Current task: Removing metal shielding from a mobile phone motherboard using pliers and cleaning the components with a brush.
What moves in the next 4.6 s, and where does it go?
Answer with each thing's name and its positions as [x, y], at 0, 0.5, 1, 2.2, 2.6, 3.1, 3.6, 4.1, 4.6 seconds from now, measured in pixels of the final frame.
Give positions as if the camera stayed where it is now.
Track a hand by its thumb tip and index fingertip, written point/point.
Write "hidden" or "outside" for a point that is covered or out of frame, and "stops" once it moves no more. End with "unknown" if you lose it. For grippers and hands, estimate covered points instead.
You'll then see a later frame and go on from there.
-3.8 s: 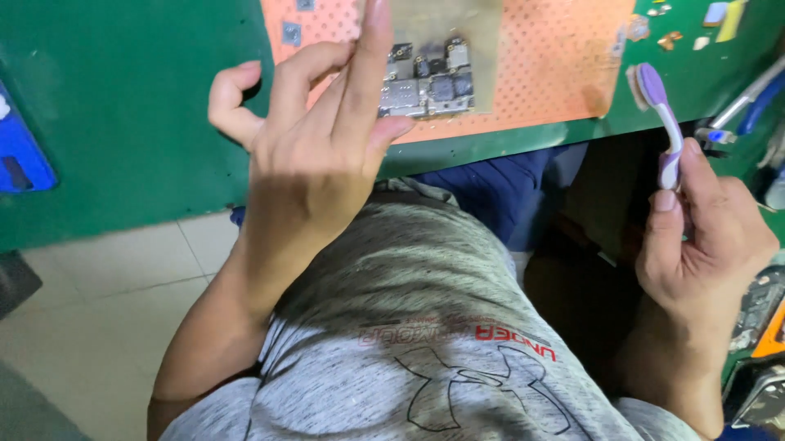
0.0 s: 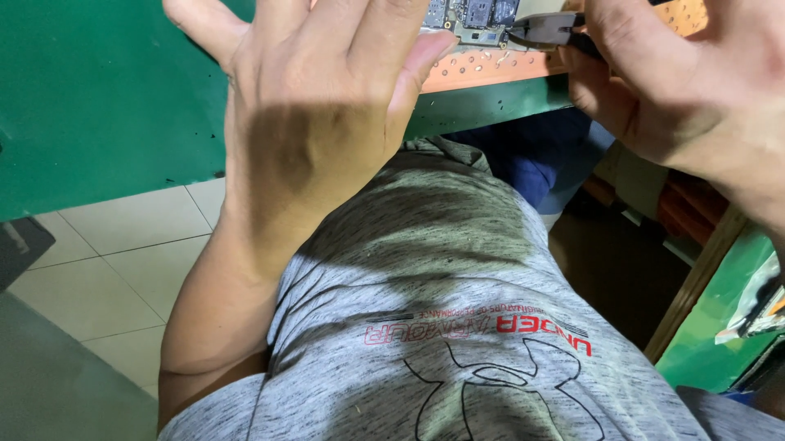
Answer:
phone motherboard: [464, 15] [463, 14] outside outside outside outside outside outside outside
left hand: [432, 39]/outside [437, 44]/outside [453, 35]/outside unknown

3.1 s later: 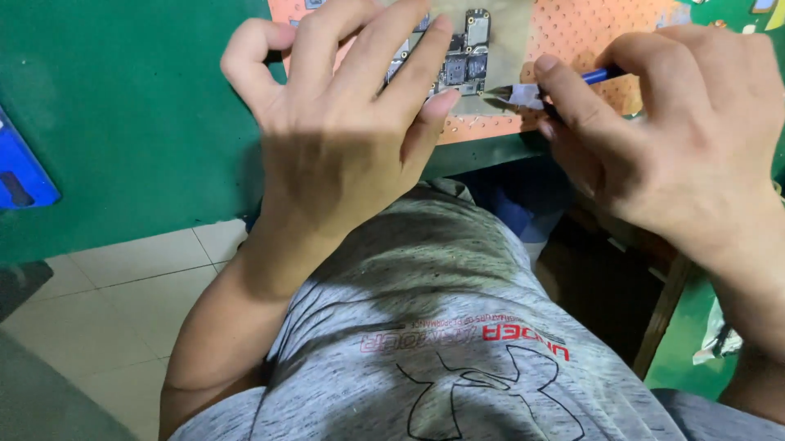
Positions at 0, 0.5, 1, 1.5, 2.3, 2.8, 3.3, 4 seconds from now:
blue-handled cutting pliers: [554, 91] [537, 87] [529, 85] [530, 83] [533, 82] [539, 91] [531, 89] [577, 98]
phone motherboard: [444, 59] [443, 64] [436, 63] [438, 62] [442, 58] [447, 62] [445, 61] [463, 65]
left hand: [453, 71]/[440, 26] [452, 78]/[450, 25] [449, 78]/[444, 20] [448, 73]/[445, 20] [454, 72]/[449, 19] [445, 58]/[455, 31] [438, 55]/[454, 27] [415, 45]/[471, 39]
right hand: [537, 103]/[546, 65] [529, 88]/[537, 51] [531, 83]/[535, 52] [529, 90]/[538, 57] [527, 84]/[535, 63] [528, 100]/[545, 47] [512, 99]/[548, 50] [562, 103]/[596, 68]

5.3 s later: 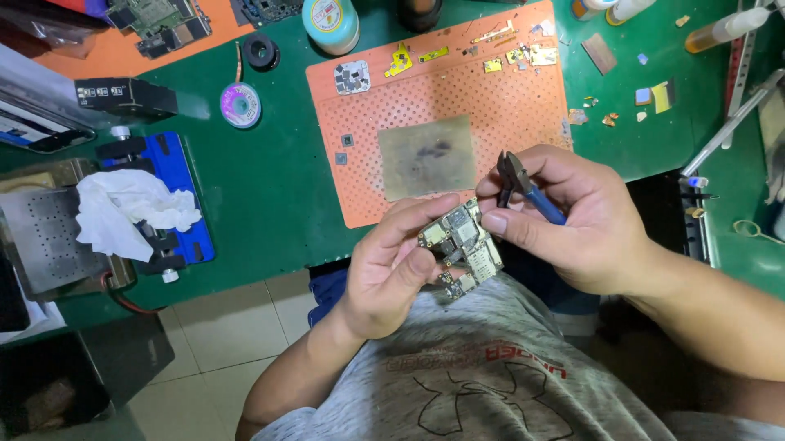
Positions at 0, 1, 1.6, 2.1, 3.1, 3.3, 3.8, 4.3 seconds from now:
blue-handled cutting pliers: [530, 191] [531, 227] [537, 227] [539, 231] [527, 241] [519, 243] [504, 249] [496, 255]
phone motherboard: [460, 250] [463, 269] [431, 276] [434, 279] [425, 287] [426, 288] [429, 292] [419, 280]
left hand: [428, 255]/[450, 203] [439, 275]/[453, 221] [403, 276]/[426, 227] [406, 281]/[429, 231] [406, 295]/[417, 236] [410, 299]/[418, 235] [412, 303]/[420, 236] [399, 280]/[420, 227]
right hand: [489, 219]/[489, 191] [491, 249]/[499, 209] [552, 251]/[524, 196] [552, 253]/[526, 202] [530, 258]/[512, 210] [522, 259]/[507, 211] [502, 266]/[493, 216] [494, 273]/[484, 223]

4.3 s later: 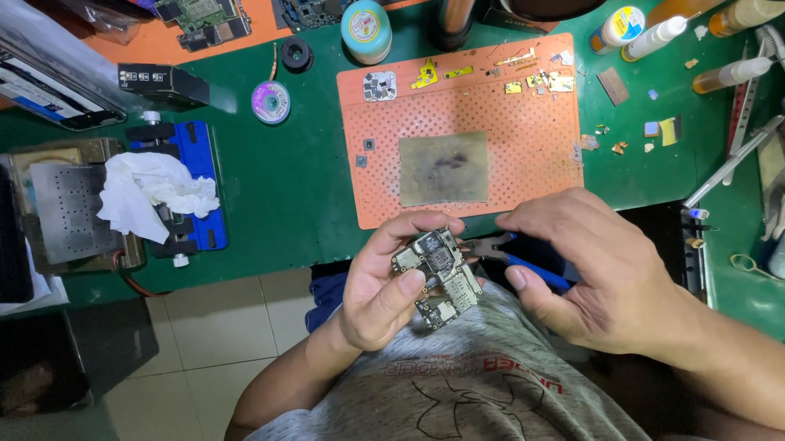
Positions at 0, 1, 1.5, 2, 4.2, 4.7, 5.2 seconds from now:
phone motherboard: [438, 276] [438, 280] [442, 272] [444, 272] [439, 169] [431, 166] [428, 168]
left hand: [419, 274]/[441, 226] [421, 287]/[440, 231] [422, 276]/[444, 221] [423, 278]/[444, 221] [438, 205]/[465, 134] [416, 181]/[437, 141] [407, 168]/[414, 159]

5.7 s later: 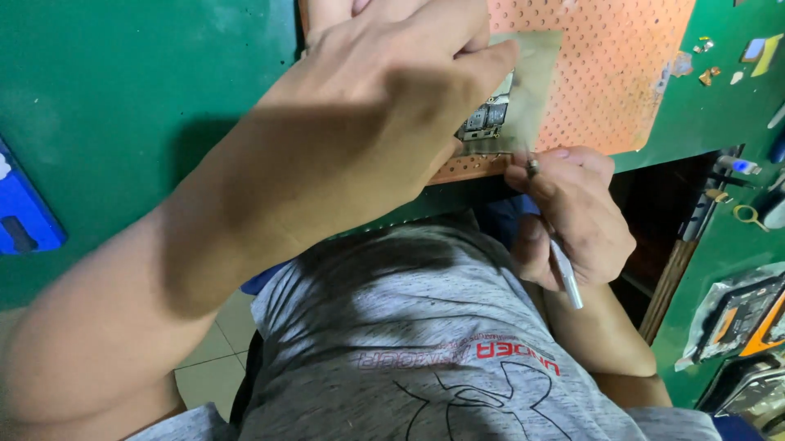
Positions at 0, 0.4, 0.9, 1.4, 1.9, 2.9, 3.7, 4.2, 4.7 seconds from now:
silver precision knife: [554, 239] [530, 230] [514, 225] stops
left hand: [443, 78]/[480, 65] [434, 85]/[440, 120] [447, 115]/[470, 73] [437, 79]/[443, 105] [436, 69]/[461, 79] [438, 109]/[448, 91] [442, 137]/[456, 85] [433, 131]/[456, 87] [440, 135]/[451, 91]
right hand: [534, 228]/[536, 188] [511, 220]/[514, 182] [498, 211]/[497, 168] [495, 210]/[495, 169] [499, 205]/[494, 169] [496, 204]/[490, 167] [498, 200]/[492, 166] [508, 207]/[505, 167] [501, 206]/[498, 167]

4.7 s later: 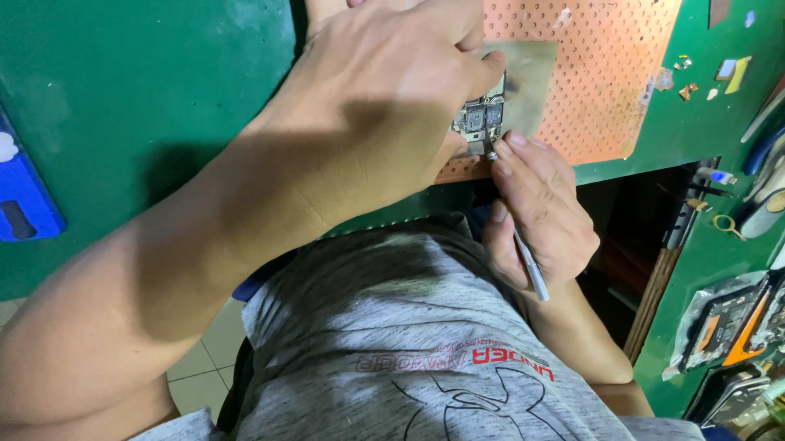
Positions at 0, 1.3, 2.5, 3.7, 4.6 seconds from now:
phone motherboard: [477, 113] [485, 126] [478, 128] [478, 129] [482, 120]
silver precision knife: [515, 225] [523, 230] [509, 232] [510, 236] [535, 242]
left hand: [443, 134]/[455, 91] [411, 98]/[453, 114] [414, 106]/[454, 108] [420, 111]/[444, 120] [438, 115]/[476, 89]
right hand: [501, 202]/[498, 165] [505, 213]/[491, 182] [492, 210]/[483, 181] [492, 210]/[482, 180] [511, 217]/[519, 190]

